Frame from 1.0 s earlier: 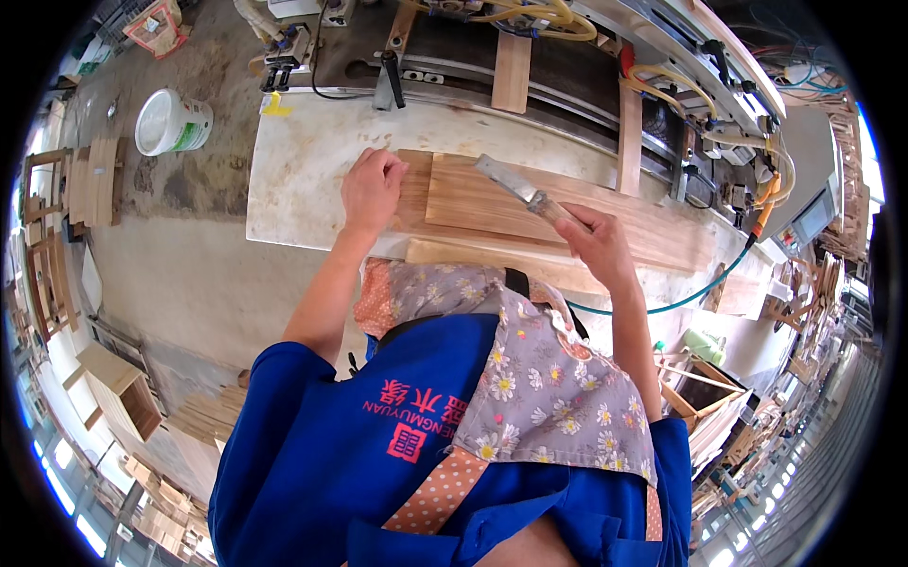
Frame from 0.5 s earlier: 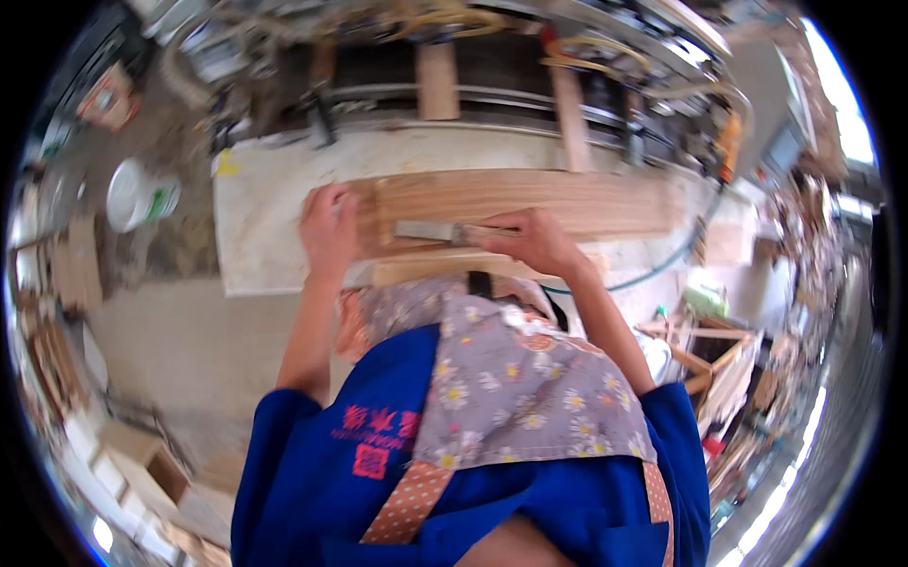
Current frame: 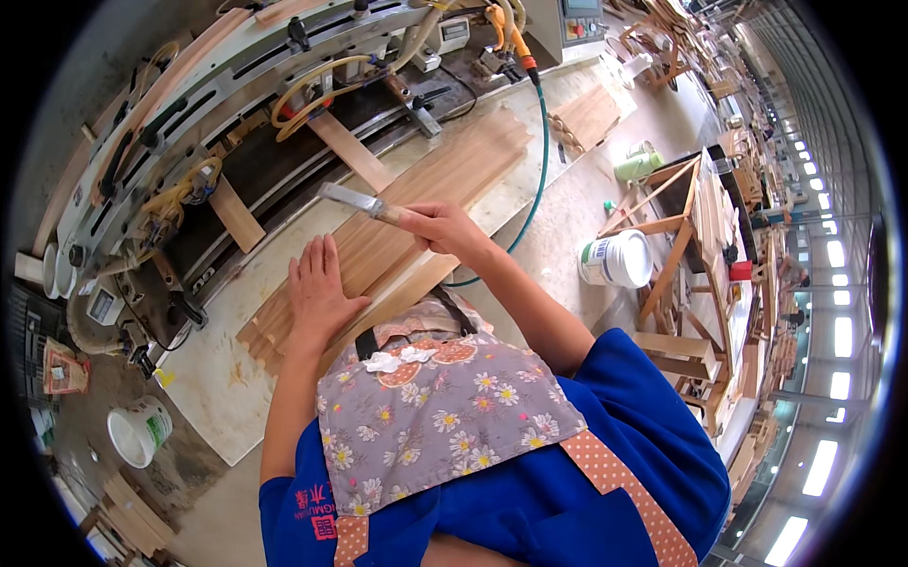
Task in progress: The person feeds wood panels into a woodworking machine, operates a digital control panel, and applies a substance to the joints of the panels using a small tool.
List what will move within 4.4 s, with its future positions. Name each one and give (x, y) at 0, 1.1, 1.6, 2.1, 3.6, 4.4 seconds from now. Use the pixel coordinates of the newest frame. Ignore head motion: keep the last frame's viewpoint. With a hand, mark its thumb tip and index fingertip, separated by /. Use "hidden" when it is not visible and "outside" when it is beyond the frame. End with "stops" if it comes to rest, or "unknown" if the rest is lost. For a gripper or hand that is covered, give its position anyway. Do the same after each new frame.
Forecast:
metal putty knife with wooden handle: (375, 207) (507, 143) (507, 147) (539, 121) stops
right hand: (400, 215)/(393, 222) (507, 149)/(503, 156) (508, 156)/(500, 159) (484, 139)/(492, 126) (471, 125)/(467, 130) (475, 217)/(471, 236)

